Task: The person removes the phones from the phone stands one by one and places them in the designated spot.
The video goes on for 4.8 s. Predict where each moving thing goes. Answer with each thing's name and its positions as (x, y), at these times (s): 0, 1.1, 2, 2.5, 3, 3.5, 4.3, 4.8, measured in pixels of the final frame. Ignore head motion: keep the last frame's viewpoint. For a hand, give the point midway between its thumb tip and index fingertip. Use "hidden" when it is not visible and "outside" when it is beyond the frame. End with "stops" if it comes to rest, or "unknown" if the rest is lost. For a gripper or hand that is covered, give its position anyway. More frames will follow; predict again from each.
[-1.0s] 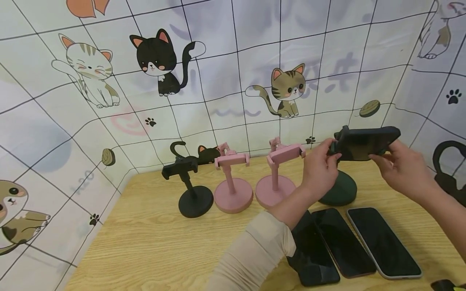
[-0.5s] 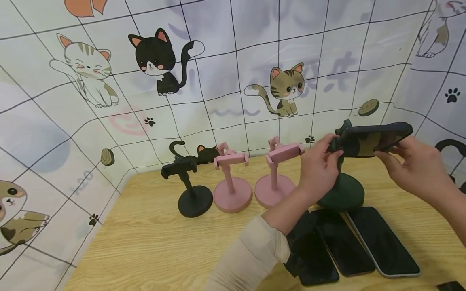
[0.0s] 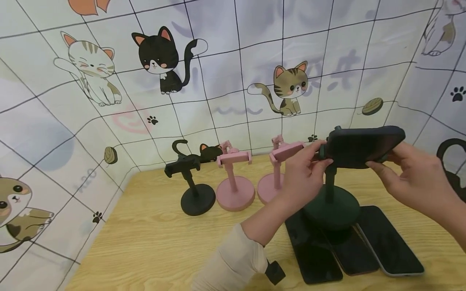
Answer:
dark green phone stand: (331, 179) (260, 205) (255, 217) (256, 223) (254, 225) (254, 225) (253, 225) (245, 231)
black smartphone in a dark case: (364, 147) (280, 175) (276, 194) (280, 204) (277, 203) (277, 203) (278, 205) (271, 207)
left hand: (336, 151) (261, 180) (255, 199) (258, 208) (257, 212) (257, 213) (254, 212) (264, 209)
right hand: (374, 159) (291, 186) (284, 198) (289, 208) (289, 216) (288, 217) (288, 204) (256, 214)

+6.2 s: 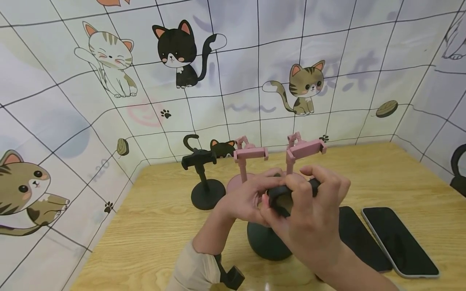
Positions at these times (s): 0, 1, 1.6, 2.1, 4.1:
dark green phone stand: (268, 226) (270, 227) (270, 222) (269, 223) (280, 216)
black smartphone in a dark case: (291, 196) (290, 191) (293, 192) (294, 204) (399, 198)
left hand: (291, 206) (290, 207) (290, 214) (290, 205) (300, 174)
right hand: (281, 196) (279, 183) (280, 193) (282, 204) (392, 178)

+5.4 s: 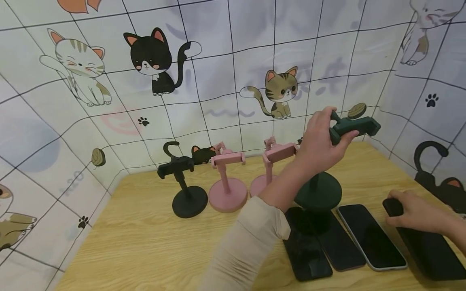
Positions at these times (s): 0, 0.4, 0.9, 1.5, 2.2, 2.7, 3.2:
dark green phone stand: (319, 171) (328, 170) (324, 170) (322, 170) stops
black smartphone in a dark case: (425, 242) (426, 244) (423, 246) (413, 242) stops
left hand: (350, 121) (355, 124) (349, 137) (347, 135) stops
right hand: (389, 213) (389, 216) (389, 217) (380, 216) (378, 209) (376, 206) (376, 206)

